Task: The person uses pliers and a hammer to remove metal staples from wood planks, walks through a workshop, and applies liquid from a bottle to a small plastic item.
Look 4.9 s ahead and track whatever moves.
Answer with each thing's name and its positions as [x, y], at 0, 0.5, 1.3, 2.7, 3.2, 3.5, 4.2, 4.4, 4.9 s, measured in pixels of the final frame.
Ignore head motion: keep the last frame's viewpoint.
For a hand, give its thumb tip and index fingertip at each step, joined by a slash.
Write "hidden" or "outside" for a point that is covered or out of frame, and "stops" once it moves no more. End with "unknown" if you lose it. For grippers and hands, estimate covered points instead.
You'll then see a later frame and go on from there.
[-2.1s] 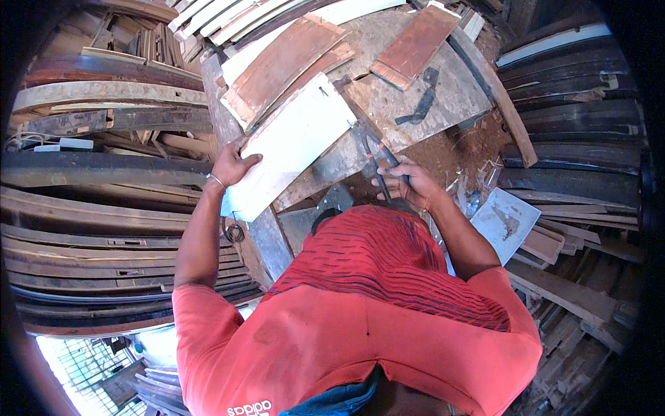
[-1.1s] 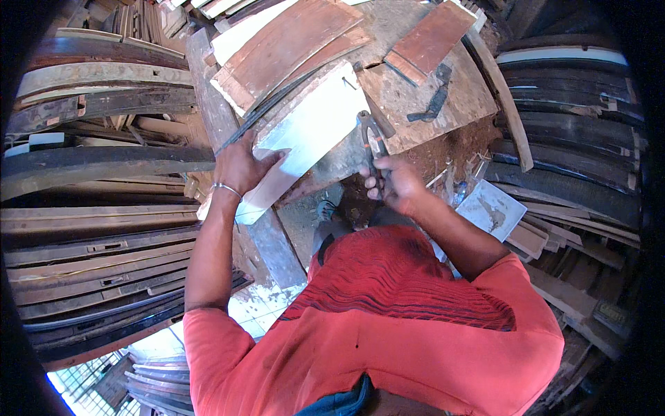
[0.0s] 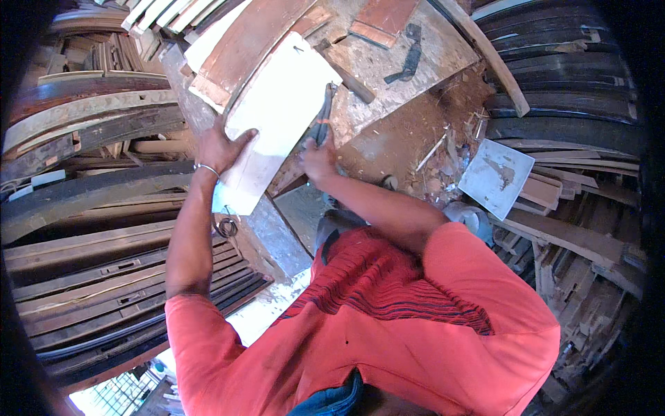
white and brown wooden plank: [274, 123] [276, 122] [255, 127] [276, 123] [277, 121] [271, 119] [259, 123] [263, 124] [221, 110]
long-handled pincer pliers: [323, 116] [333, 133] [451, 222] [321, 94] [341, 85] [312, 114] [471, 244] [487, 248] [455, 191]
left hand: [255, 134]/[227, 117] [253, 135]/[226, 122] [244, 134]/[214, 117] [267, 140]/[229, 129] [269, 138]/[229, 126] [260, 135]/[223, 120] [247, 123]/[218, 111] [255, 111]/[232, 102] [186, 130]/[186, 124]
right hand: [310, 141]/[322, 124] [330, 155]/[337, 136] [446, 225]/[447, 221] [323, 130]/[323, 133] [348, 106]/[348, 114] [324, 136]/[323, 128] [465, 254]/[471, 248] [476, 257]/[485, 253] [448, 206]/[451, 207]

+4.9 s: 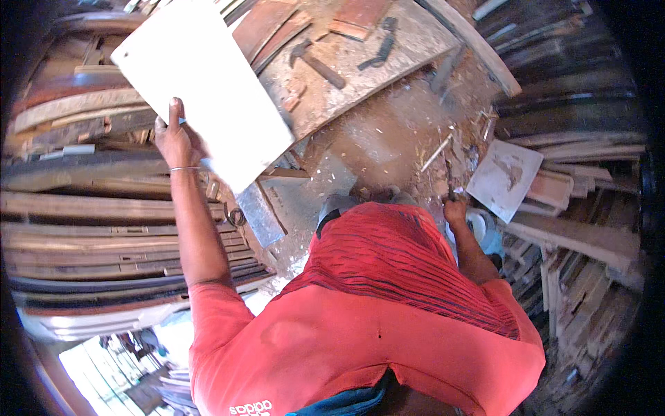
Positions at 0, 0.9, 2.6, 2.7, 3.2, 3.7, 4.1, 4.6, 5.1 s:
white and brown wooden plank: [203, 92] [266, 124] [270, 114] [269, 112] [272, 114] [273, 119] [269, 117] [274, 117] [269, 108]
long-handled pincer pliers: [450, 185] [430, 168] [323, 112] [325, 106] [325, 111] [405, 158] [472, 244] [467, 209] [336, 60]
left hand: [175, 103]/[179, 101] [279, 133]/[282, 138] [264, 123]/[237, 125] [262, 122]/[236, 123] [263, 119]/[237, 123] [261, 122]/[231, 118] [259, 115]/[227, 104] [262, 120]/[230, 116] [258, 127]/[243, 118]
right hand: [443, 201]/[447, 202] [430, 185]/[429, 185] [312, 138]/[319, 123] [319, 130]/[321, 116] [323, 137]/[326, 123] [406, 173]/[411, 161] [462, 253]/[468, 248] [460, 218]/[466, 209] [339, 75]/[354, 67]

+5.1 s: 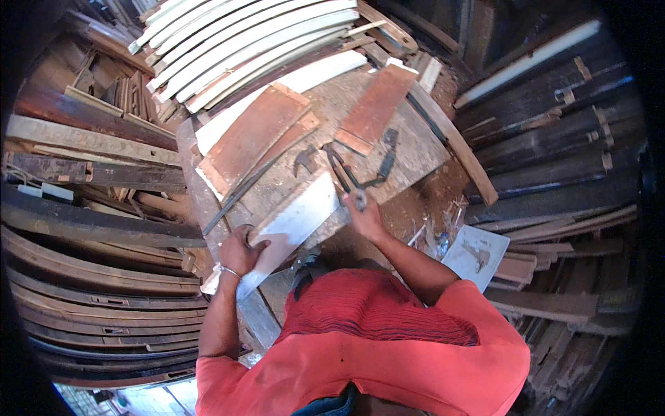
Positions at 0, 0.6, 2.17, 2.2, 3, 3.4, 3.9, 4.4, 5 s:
white and brown wooden plank: [283, 229] [363, 142] [372, 87] stops
white and brown wooden plank: [253, 135] [253, 135] [242, 149] [242, 149] [257, 248] [259, 247] [261, 240] stops
long-handled pincer pliers: [342, 175] hidden hidden hidden [319, 186] stops
claw hammer with wooden handle: [306, 163] [306, 163] [306, 163] [306, 163] [306, 163] [306, 163] [321, 165] [330, 189] [328, 210]
left hand: [269, 244]/[251, 229] [382, 248]/[381, 235] [311, 226]/[296, 215] [311, 221]/[296, 209] [298, 301]/[294, 296] [258, 258]/[247, 253] [258, 239]/[237, 231] stops
right hand: [348, 197]/[359, 187] [375, 145]/[368, 145] [263, 132]/[264, 132] [262, 134]/[263, 132] [275, 250]/[276, 249] [320, 211]/[323, 199] [326, 177]/[333, 175] [335, 205]/[340, 214] [335, 218]/[342, 223]

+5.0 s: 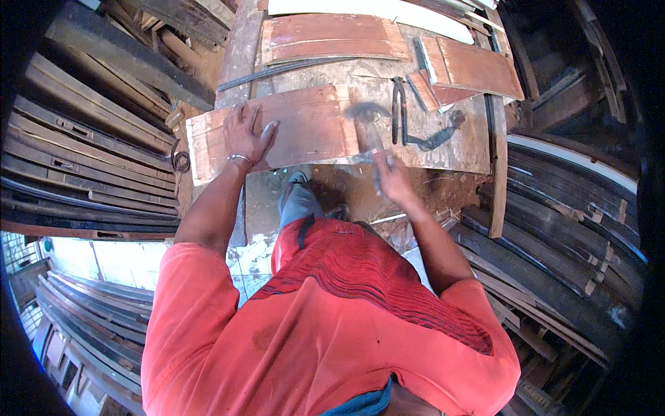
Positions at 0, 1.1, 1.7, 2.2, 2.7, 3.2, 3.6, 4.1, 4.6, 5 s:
white and brown wooden plank: [273, 131] [273, 131] [271, 133] [273, 132] [272, 131] [275, 129] [283, 125] [278, 125] [272, 102] [290, 90]
long-handled pincer pliers: [399, 109] [399, 109] [399, 109] [399, 109] [399, 109] [399, 109] [399, 109] [408, 104] [397, 189] [381, 211]
claw hammer with wooden handle: [372, 138] [384, 114] [357, 90] [356, 65] [351, 61] [382, 80] [374, 108] [367, 113] stops
left hand: [274, 125]/[256, 107] [273, 125]/[256, 107] [275, 121]/[256, 104] [277, 126]/[258, 108] [273, 119]/[255, 103] [276, 118]/[258, 102] [275, 117]/[257, 102] [289, 151]/[283, 118] [272, 112]/[268, 90] [271, 86]/[253, 63]
right hand: [374, 151]/[373, 160] [379, 142]/[384, 141] [361, 99]/[379, 94] [365, 75]/[378, 88] [361, 78]/[372, 88] [379, 100]/[388, 100] [383, 111]/[400, 104] [404, 111]/[416, 118] [384, 189]/[388, 188] [371, 205]/[371, 202]

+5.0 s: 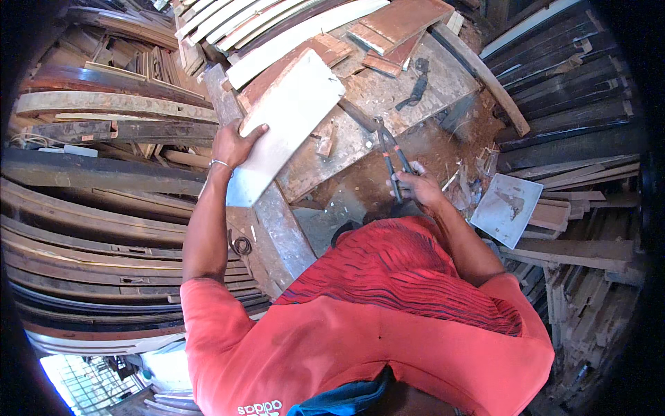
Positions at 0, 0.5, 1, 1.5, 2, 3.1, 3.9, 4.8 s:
white and brown wooden plank: [283, 125] [288, 136] [289, 135] [286, 132] [286, 135] [281, 140] [288, 136] [288, 132]
long-handled pincer pliers: [392, 156] [372, 125] [367, 100] [334, 113] [340, 116] [501, 281] [366, 131] [347, 131]
left hand: [267, 128]/[246, 123] [278, 139]/[255, 138] [279, 140]/[253, 140] [276, 129]/[250, 135] [273, 129]/[248, 133] [273, 128]/[240, 130] [282, 140]/[249, 133] [276, 134]/[248, 125]
right hand: [399, 172]/[399, 170] [383, 146]/[371, 145] [381, 127]/[370, 132] [329, 154]/[334, 151] [339, 151]/[336, 147] [489, 285]/[503, 281] [372, 151]/[366, 154] [345, 157]/[344, 150]

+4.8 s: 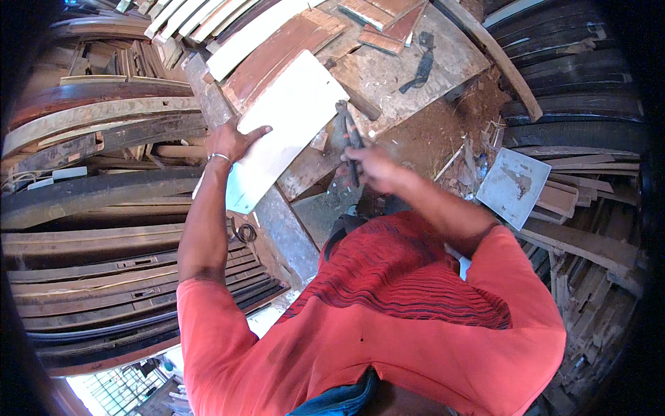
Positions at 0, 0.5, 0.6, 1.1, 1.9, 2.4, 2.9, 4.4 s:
white and brown wooden plank: [281, 127] [278, 137] [279, 138] [278, 141] [268, 137] [236, 131] [269, 140] [285, 148]
long-handled pincer pliers: [350, 137] [338, 128] [342, 124] [331, 128] [466, 232] [449, 221] [454, 175] [389, 81]
left hand: [268, 132]/[236, 124] [264, 133]/[242, 136] [267, 133]/[240, 137] [267, 134]/[242, 139] [259, 127]/[235, 135] [203, 132]/[209, 141] [263, 168]/[272, 161] [274, 156]/[253, 144]
right hand: [347, 152]/[345, 143] [338, 151]/[346, 127] [339, 155]/[344, 131] [329, 156]/[339, 131] [460, 231]/[465, 229] [443, 227]/[441, 227] [449, 185]/[449, 182] [374, 125]/[377, 102]

